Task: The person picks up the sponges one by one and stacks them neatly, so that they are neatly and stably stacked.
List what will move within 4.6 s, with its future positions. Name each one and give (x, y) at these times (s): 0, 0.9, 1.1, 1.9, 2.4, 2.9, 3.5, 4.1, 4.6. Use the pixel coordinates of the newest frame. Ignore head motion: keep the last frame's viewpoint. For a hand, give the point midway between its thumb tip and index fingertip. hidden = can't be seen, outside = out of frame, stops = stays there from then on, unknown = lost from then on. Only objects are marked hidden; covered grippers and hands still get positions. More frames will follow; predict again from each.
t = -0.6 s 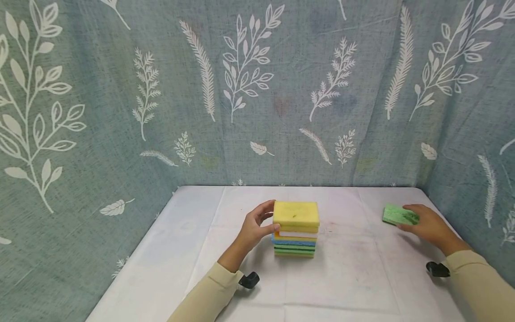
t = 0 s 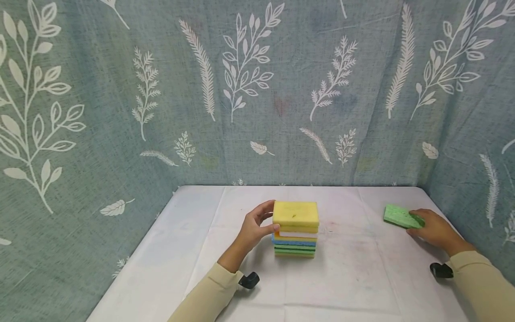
light green sponge: (404, 216) (393, 215) (388, 213) (370, 206) (359, 201) (350, 198) (336, 195) (317, 200) (306, 204)
right hand: (399, 221) (385, 218) (380, 215) (363, 208) (352, 204) (344, 201) (332, 199) (312, 204) (301, 207)

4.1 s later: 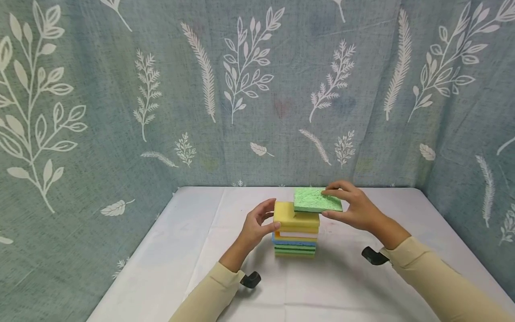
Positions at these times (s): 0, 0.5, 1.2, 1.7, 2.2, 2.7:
light green sponge: (317, 199) (306, 204) (296, 207) stops
right hand: (312, 204) (301, 207) (291, 210) (293, 212) (300, 209) (300, 210)

